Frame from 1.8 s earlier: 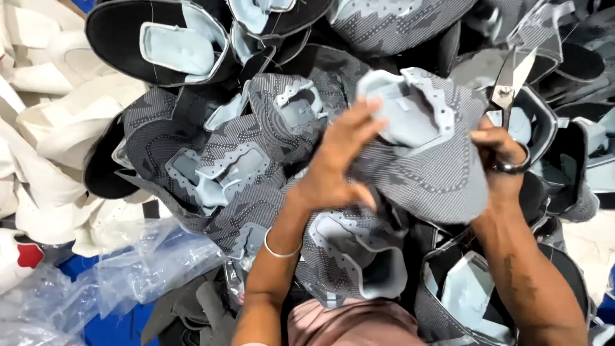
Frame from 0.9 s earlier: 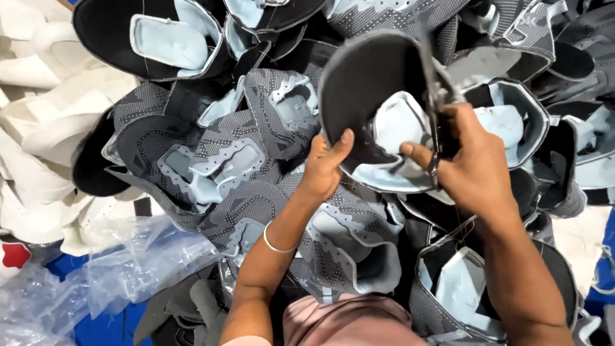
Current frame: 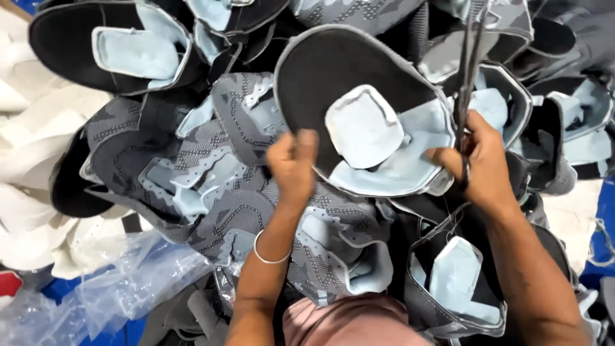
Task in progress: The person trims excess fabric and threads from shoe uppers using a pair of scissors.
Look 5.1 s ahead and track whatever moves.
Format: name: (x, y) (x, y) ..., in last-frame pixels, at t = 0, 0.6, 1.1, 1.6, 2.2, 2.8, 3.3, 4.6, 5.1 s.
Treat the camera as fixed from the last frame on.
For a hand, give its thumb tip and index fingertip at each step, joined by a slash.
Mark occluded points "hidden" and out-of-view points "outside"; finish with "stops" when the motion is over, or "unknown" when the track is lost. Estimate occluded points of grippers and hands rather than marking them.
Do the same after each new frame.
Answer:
metal scissors with black handles: (463, 101) (506, 53) (403, 160) (394, 175) (398, 146) (403, 144) (402, 146) (489, 188) (466, 189)
gray knit shoe upper: (363, 115) (350, 168) (291, 152) (287, 207) (345, 203) (268, 184) (327, 129) (428, 127) (382, 165)
left hand: (308, 139)/(299, 156) (348, 154)/(351, 148) (329, 150)/(331, 141) (305, 183)/(306, 172) (292, 188)/(290, 174) (292, 182)/(287, 166) (293, 182)/(286, 166) (354, 176)/(350, 127) (335, 202)/(353, 194)
right hand: (430, 153)/(438, 130) (440, 96)/(454, 99) (390, 198)/(412, 156) (382, 218)/(391, 186) (391, 176)/(410, 146) (393, 164)/(411, 151) (391, 168)/(402, 151) (463, 157)/(443, 132) (441, 165)/(416, 152)

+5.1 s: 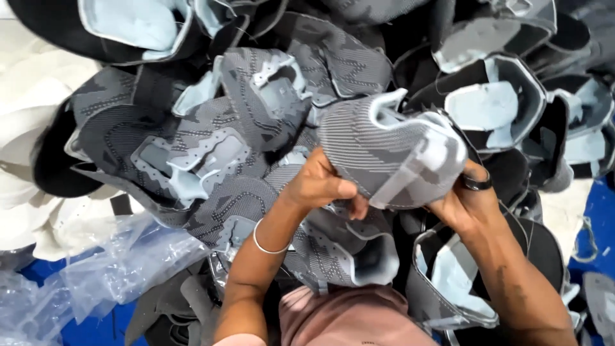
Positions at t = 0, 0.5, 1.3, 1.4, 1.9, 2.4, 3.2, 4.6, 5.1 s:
metal scissors with black handles: (475, 181) (485, 122) (502, 117) (508, 113) (604, 126) (472, 119) (439, 93) (479, 145) (462, 158)
gray knit shoe upper: (392, 152) (410, 145) (418, 144) (423, 140) outside (414, 171) outside hidden hidden
gray knit shoe upper: (264, 96) (264, 96) (264, 96) (264, 96) (264, 96) (264, 96) (264, 96) (444, 100) (409, 129)
left hand: (344, 188)/(362, 180) (373, 220)/(394, 199) (372, 227)/(390, 207) (373, 218)/(390, 202) (378, 147)/(372, 142) (376, 153)/(387, 135) (572, 258)/outside (372, 142)/(395, 122) (391, 146)/(401, 121)
right hand: (452, 156)/(426, 140) (477, 167)/(456, 153) (481, 153)/(462, 120) (484, 155)/(461, 116) (592, 174)/(608, 157) (457, 156)/(447, 138) (418, 116)/(412, 111) (499, 103)/(437, 81) (440, 152)/(442, 152)

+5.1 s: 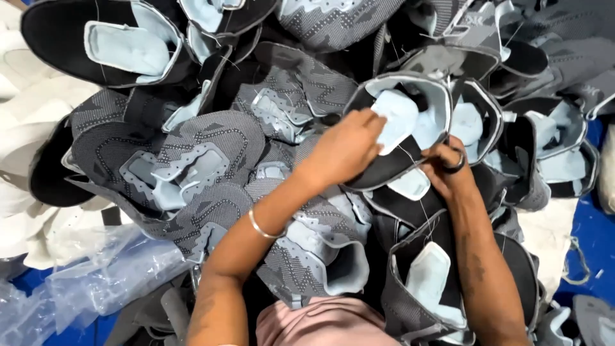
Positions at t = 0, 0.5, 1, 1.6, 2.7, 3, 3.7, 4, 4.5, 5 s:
metal scissors with black handles: (454, 161) (470, 193) (416, 201) (413, 202) (404, 198) (414, 209) (409, 220) (411, 221) (403, 191) (417, 209)
gray knit shoe upper: (399, 130) (391, 130) (394, 132) (396, 134) (402, 139) (393, 134) (409, 140) (390, 144) (380, 142) (368, 145)
left hand: (379, 143)/(388, 119) (381, 147)/(376, 144) (376, 138)/(372, 137) (369, 128)/(369, 128) (376, 140)/(373, 141) (355, 113)/(356, 113) (373, 143)/(361, 141) (397, 145)/(398, 107) (368, 109)/(376, 116) (373, 114)/(369, 115)
right hand: (432, 155)/(434, 156) (497, 219)/(449, 211) (458, 212)/(411, 230) (450, 227)/(411, 228) (439, 214)/(401, 225) (453, 229)/(404, 239) (427, 237)/(401, 248) (425, 244)/(405, 253) (394, 226)/(399, 220) (446, 245)/(412, 233)

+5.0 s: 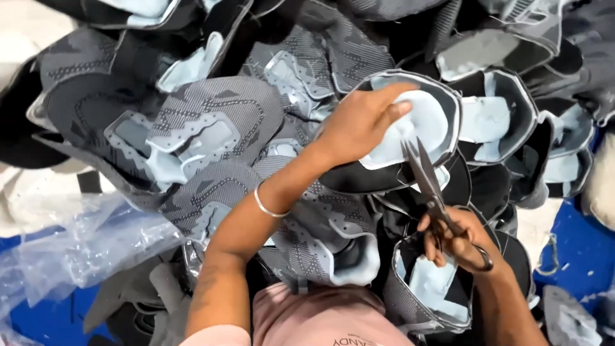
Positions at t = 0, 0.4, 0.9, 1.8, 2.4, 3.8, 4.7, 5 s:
metal scissors with black handles: (433, 204) (435, 181) (438, 179) (425, 177) (427, 181) (444, 183) (439, 178) (436, 175)
left hand: (409, 100)/(401, 100) (400, 141)/(408, 105) (386, 117)/(388, 114) (398, 118)/(395, 114) (403, 122)/(399, 119) (391, 107)/(391, 95) (393, 99)/(402, 89) (390, 105)/(395, 96)
right hand: (464, 246)/(423, 227) (467, 207)/(427, 212) (473, 206)/(429, 213) (438, 206)/(418, 206) (463, 203)/(422, 212) (479, 211)/(432, 210) (472, 213)/(422, 199) (460, 213)/(418, 191)

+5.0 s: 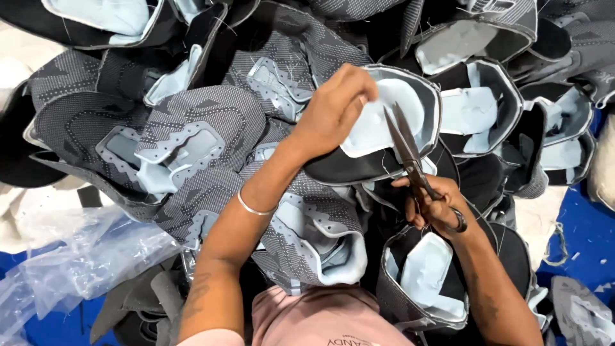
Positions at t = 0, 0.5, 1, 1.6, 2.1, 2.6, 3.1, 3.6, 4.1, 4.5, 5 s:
metal scissors with black handles: (413, 168) (419, 165) (435, 160) (425, 160) (428, 157) (432, 163) (422, 157) (420, 163) stops
gray knit shoe upper: (377, 125) (394, 121) (390, 124) (383, 125) (384, 124) (387, 125) (386, 124) (389, 121) stops
left hand: (362, 101)/(367, 92) (397, 114)/(392, 101) (395, 118)/(391, 109) (391, 119)/(388, 104) (391, 114)/(388, 106) (382, 110)/(377, 104) (387, 114)/(382, 109) (369, 89)/(364, 58) (335, 53)/(332, 26) (337, 70)/(327, 77) (385, 112)/(381, 99)
right hand: (437, 204)/(398, 185) (442, 200)/(399, 178) (476, 190)/(419, 179) (456, 186)/(410, 174) (465, 180)/(416, 173) (477, 177)/(419, 186) (456, 172)/(413, 178) (434, 179)/(409, 179) (430, 185)/(408, 181) (436, 185)/(407, 180) (410, 207)/(409, 183)

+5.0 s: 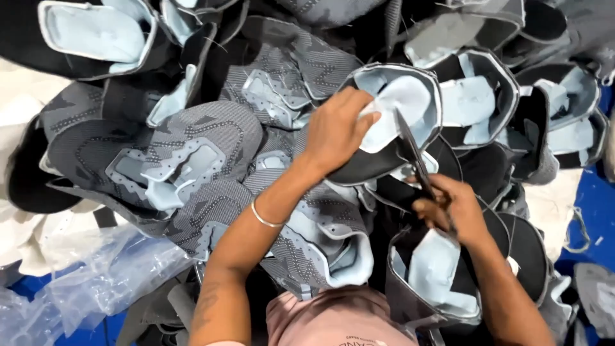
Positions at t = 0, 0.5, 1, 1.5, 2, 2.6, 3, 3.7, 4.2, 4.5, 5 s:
metal scissors with black handles: (418, 165) (428, 151) (503, 129) (465, 141) (468, 132) (449, 133) (489, 166) (475, 213) (521, 141) (477, 134) (455, 142)
gray knit shoe upper: (384, 122) (393, 131) (415, 129) (383, 134) (384, 135) (383, 131) (384, 132) (393, 133) (451, 110) (418, 136) (395, 141)
left hand: (377, 115)/(371, 101) (386, 126)/(379, 121) (391, 126)/(392, 104) (405, 164)/(408, 156) (400, 151)/(414, 133) (368, 109)/(375, 94) (404, 155)/(400, 148) (426, 177)/(424, 120) (379, 122)/(373, 114) (357, 92)/(358, 83) (394, 153)/(384, 152)
right hand: (410, 207)/(409, 183) (433, 178)/(441, 147) (458, 161)/(468, 139) (418, 176)/(438, 147) (423, 165)/(441, 139) (407, 165)/(426, 142) (471, 200)/(460, 171) (470, 247)/(452, 220) (502, 191)/(489, 150) (447, 157)/(444, 136) (431, 168)/(433, 159)

